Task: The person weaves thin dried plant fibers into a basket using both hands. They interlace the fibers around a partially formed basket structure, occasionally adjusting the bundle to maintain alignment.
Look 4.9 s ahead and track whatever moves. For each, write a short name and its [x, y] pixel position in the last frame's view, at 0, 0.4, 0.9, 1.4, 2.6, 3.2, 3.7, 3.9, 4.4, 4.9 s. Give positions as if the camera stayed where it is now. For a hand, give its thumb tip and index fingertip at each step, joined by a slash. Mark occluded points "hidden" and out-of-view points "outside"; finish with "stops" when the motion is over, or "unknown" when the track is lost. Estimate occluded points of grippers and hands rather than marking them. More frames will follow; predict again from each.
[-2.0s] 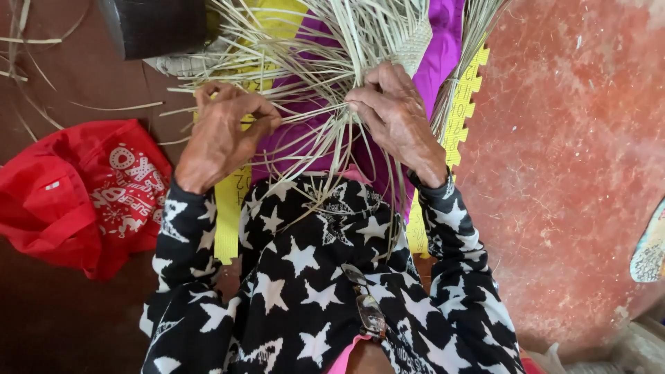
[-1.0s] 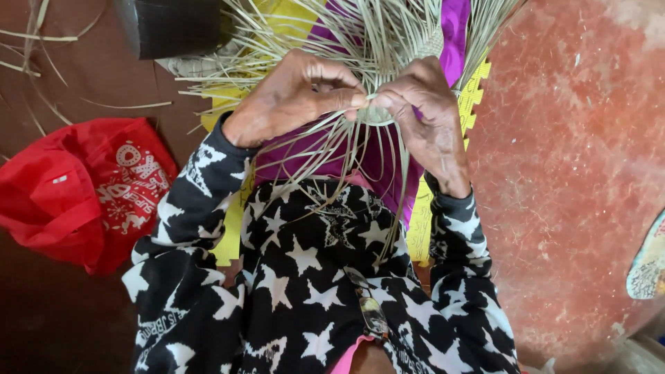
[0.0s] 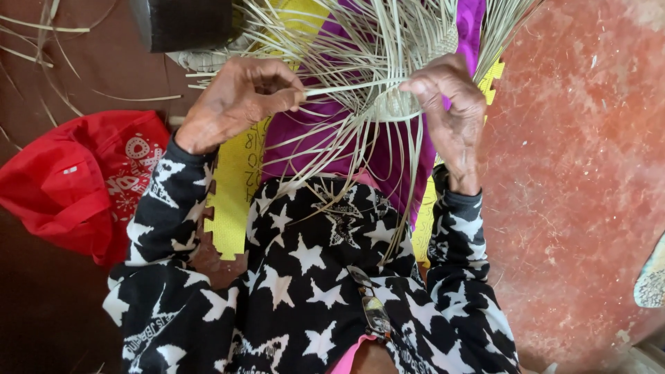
red fabric bag: [83, 184] [83, 184] [83, 184] [110, 178] [133, 159] stops
left hand: [300, 102]/[302, 99] [241, 61]/[245, 66] outside/[25, 67] [100, 152]/[98, 152] [355, 86]/[352, 73] [379, 83]/[365, 80] [381, 90]/[366, 89] [381, 89]/[368, 83] [360, 91]/[357, 93] [375, 101]/[377, 107]
right hand: [411, 82]/[405, 84] [351, 136]/[346, 139] [366, 126]/[355, 103] [368, 122]/[352, 105] [448, 80]/[450, 74] [421, 102]/[435, 80] [420, 104]/[431, 83] [420, 102]/[432, 80] [414, 102]/[413, 80] [412, 100]/[412, 81]

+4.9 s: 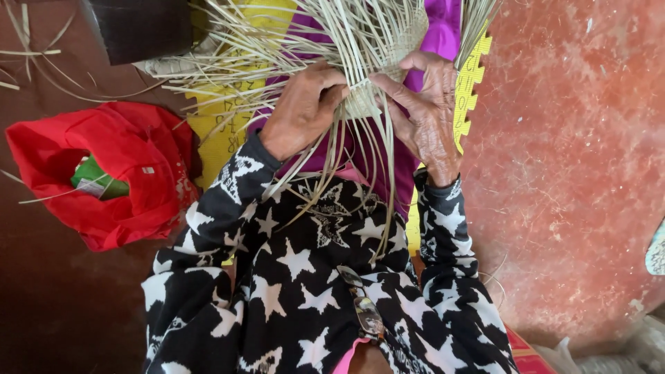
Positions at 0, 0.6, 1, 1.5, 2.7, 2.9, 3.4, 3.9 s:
left hand: [344, 93]/[346, 100] [348, 95]/[352, 99] [352, 94]/[357, 101] [350, 95]/[357, 99] [357, 99]/[363, 100] [358, 102]/[361, 104] [358, 98]/[372, 92] [359, 95]/[364, 99]
right hand: [382, 89]/[376, 69] [378, 93]/[382, 75] [366, 100]/[352, 80] [361, 96]/[362, 83] [371, 85]/[367, 91] [369, 87]/[367, 87] [379, 134]/[365, 86] [377, 100]/[375, 91]

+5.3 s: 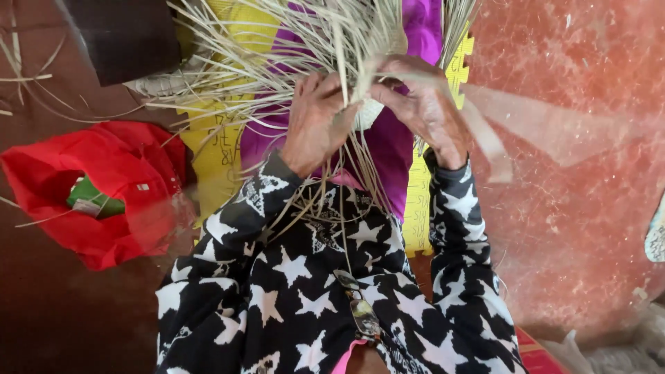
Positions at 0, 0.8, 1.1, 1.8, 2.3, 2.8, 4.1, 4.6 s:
long dried fiber strip: hidden hidden hidden hidden hidden [467, 29] [430, 153] [276, 233]
left hand: [360, 102]/[363, 90] [360, 103]/[344, 102] [357, 100]/[361, 88] [351, 97]/[355, 84] [360, 89]/[364, 89] [366, 91]/[357, 98] [367, 88]/[359, 76] [377, 81]/[355, 84]
right hand: [436, 116]/[368, 79] [364, 81]/[366, 73] [365, 88]/[358, 77] [358, 94]/[360, 81] [370, 103]/[368, 86] [407, 111]/[396, 115] [385, 100]/[379, 86] [341, 215]/[315, 187]

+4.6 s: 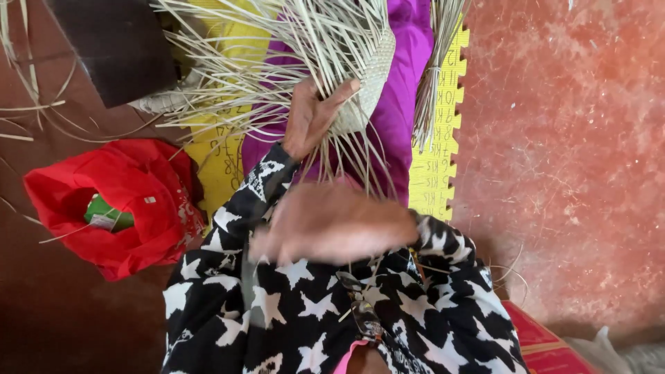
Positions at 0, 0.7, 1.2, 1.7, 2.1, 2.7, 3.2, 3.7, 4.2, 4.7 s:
long dried fiber strip: [260, 234] [244, 103] hidden hidden hidden hidden hidden hidden hidden hidden
left hand: [359, 80]/[341, 85] [326, 124]/[313, 133] [329, 109]/[316, 122] [329, 111]/[335, 117] [334, 110]/[337, 117] [336, 111]/[343, 112] [335, 111]/[338, 115] [339, 113]/[328, 110] [337, 112]/[347, 115] [342, 116]/[353, 112]
right hand: [325, 214]/[296, 187] [383, 97]/[377, 94] [367, 104]/[367, 85] [369, 124]/[357, 85] [401, 133]/[350, 96] [345, 105]/[341, 105] [333, 107]/[330, 96] [338, 109]/[333, 100] [350, 115]/[347, 117] [368, 123]/[338, 98]

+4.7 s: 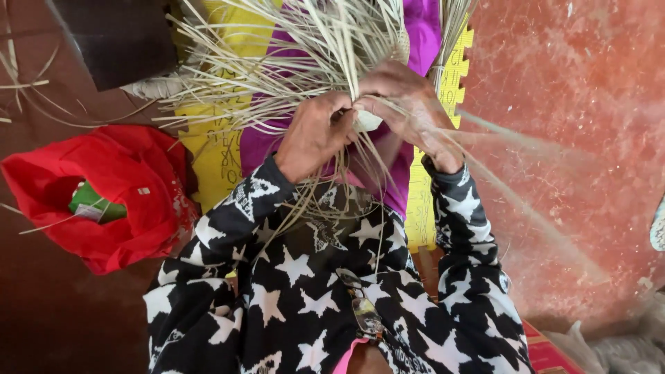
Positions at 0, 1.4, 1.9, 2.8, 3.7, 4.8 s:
left hand: [353, 114]/[364, 110] [358, 102]/[351, 113] [363, 105]/[368, 95] [374, 106]/[377, 90] [376, 103]/[374, 93] [376, 101]/[347, 121]
right hand: [389, 124]/[356, 96] [379, 112]/[372, 100] [370, 105]/[363, 89] [373, 92]/[369, 78] [383, 90]/[377, 85] [548, 103]/[495, 102]

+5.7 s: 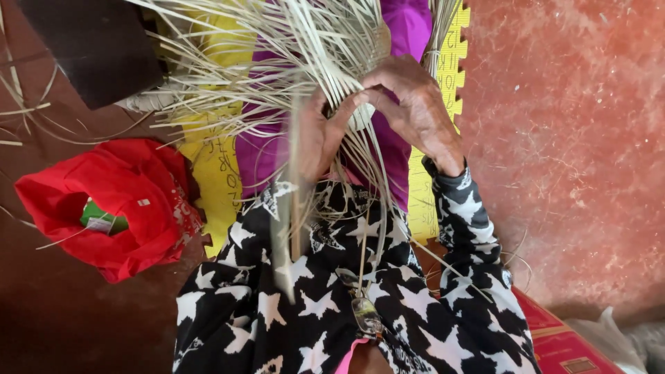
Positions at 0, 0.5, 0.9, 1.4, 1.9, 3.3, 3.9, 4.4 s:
partly woven fiber basket: [353, 69] [353, 70] [349, 71] [345, 76] [344, 77] [338, 68] stops
long dried fiber strip: [295, 156] [292, 219] [275, 132] hidden hidden hidden hidden hidden
left hand: [362, 97]/[346, 88] [364, 82]/[358, 88] [314, 97]/[341, 87] [322, 115]/[318, 121] [322, 116]/[324, 131] [328, 110]/[325, 109] [327, 116]/[332, 117] [332, 108]/[335, 111]
right hand: [361, 93]/[363, 92] [315, 208]/[301, 203] [373, 103]/[375, 87] [363, 112]/[355, 86] [356, 112]/[356, 96] [352, 101]/[340, 98] [333, 104]/[329, 103] [340, 116]/[335, 106]

